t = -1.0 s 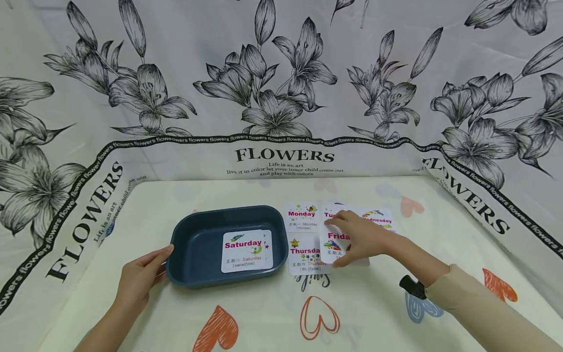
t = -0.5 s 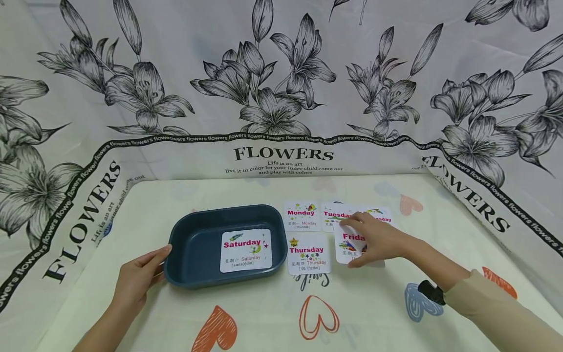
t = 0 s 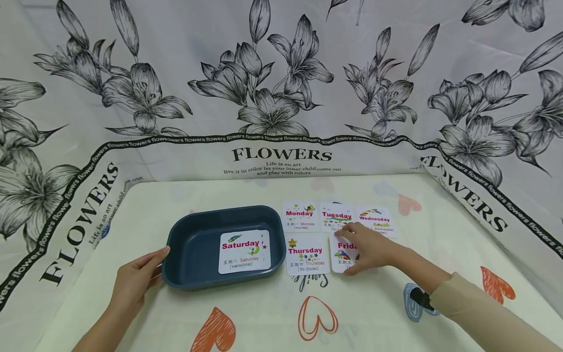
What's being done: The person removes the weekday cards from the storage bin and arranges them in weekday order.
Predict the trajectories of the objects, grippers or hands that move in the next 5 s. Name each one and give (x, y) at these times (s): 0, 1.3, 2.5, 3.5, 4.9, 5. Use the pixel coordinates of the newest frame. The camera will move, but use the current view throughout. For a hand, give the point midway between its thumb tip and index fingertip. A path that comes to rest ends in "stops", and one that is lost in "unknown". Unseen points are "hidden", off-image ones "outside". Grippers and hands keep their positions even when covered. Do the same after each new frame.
right hand: (333, 256) (330, 262) (326, 247) (285, 242) (224, 238) (224, 239)

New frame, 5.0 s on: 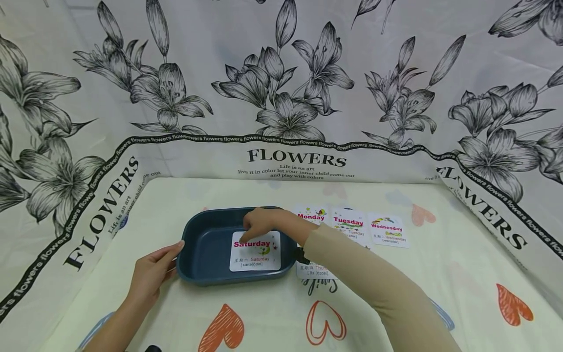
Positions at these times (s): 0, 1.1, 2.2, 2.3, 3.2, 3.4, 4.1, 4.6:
right hand: (237, 237) (234, 246) (232, 260) (231, 256) (228, 250) (226, 249) (227, 250) (223, 253)

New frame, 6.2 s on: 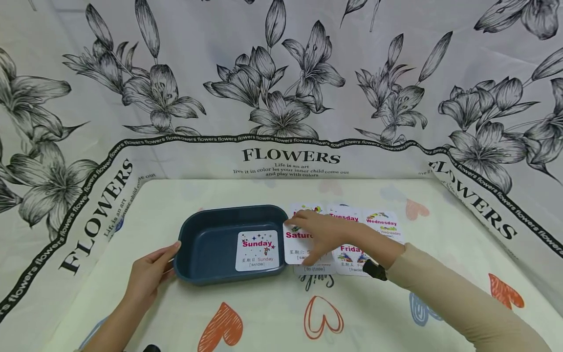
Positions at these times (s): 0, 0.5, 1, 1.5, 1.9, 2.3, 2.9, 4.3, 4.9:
Saturday card: (309, 242) (356, 250) (397, 258) stops
right hand: (287, 246) (335, 252) (377, 260) (381, 263) (379, 265) (380, 267) (392, 267) (352, 256) (320, 244)

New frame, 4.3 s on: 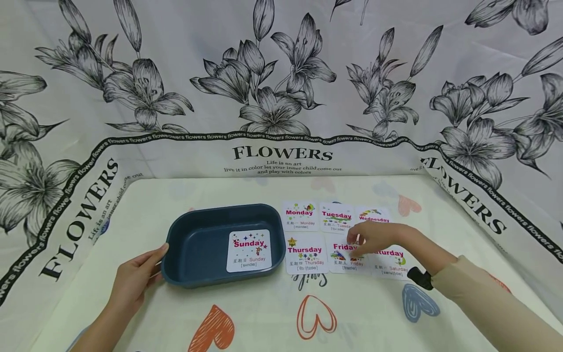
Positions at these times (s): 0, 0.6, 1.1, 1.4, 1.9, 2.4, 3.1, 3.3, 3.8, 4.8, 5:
right hand: (345, 254) (312, 243) (276, 239) (253, 244) (239, 246) (232, 250) (231, 252) (231, 252) (232, 254) (229, 257) (229, 258)

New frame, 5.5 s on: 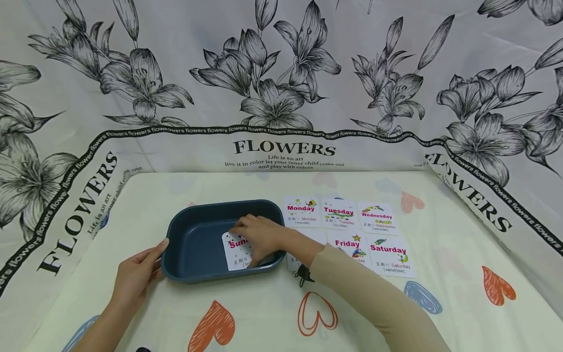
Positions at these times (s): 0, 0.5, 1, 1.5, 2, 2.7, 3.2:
Sunday card: (247, 247) (242, 240) (264, 246) (303, 260) (322, 275) (317, 302) (318, 301)
right hand: (230, 251) (226, 244) (249, 252) (288, 267) (307, 282) (300, 311) (299, 310)

